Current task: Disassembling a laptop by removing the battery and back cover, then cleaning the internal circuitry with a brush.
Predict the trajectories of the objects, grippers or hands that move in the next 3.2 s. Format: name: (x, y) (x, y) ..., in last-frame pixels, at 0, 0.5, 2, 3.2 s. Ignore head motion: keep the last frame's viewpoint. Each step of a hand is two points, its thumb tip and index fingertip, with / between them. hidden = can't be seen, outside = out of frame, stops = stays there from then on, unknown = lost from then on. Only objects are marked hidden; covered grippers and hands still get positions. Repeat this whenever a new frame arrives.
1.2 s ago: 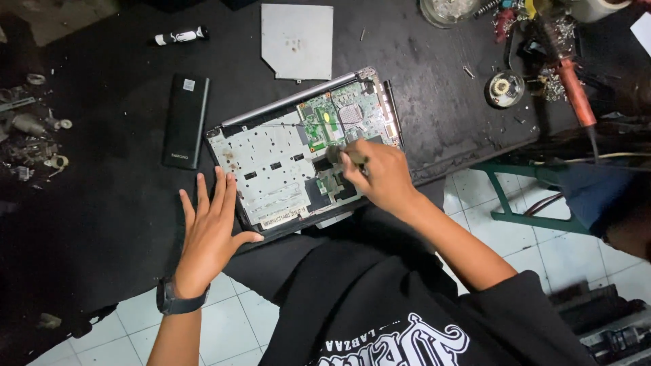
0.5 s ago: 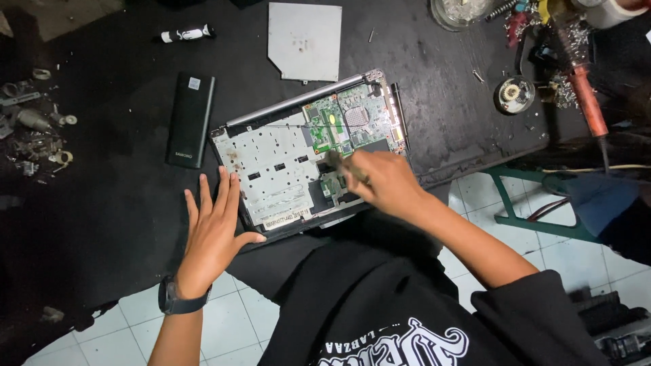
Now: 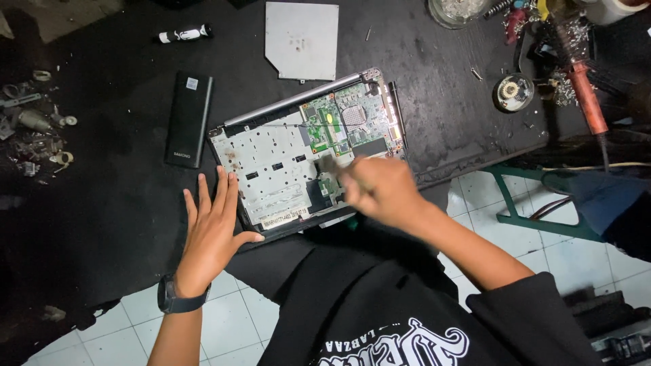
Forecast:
small cleaning brush: (341, 173) (372, 119) (323, 83) (351, 73)
right hand: (341, 187)/(352, 187) (367, 119)/(365, 124) (318, 91)/(320, 85) (351, 75)/(355, 68)

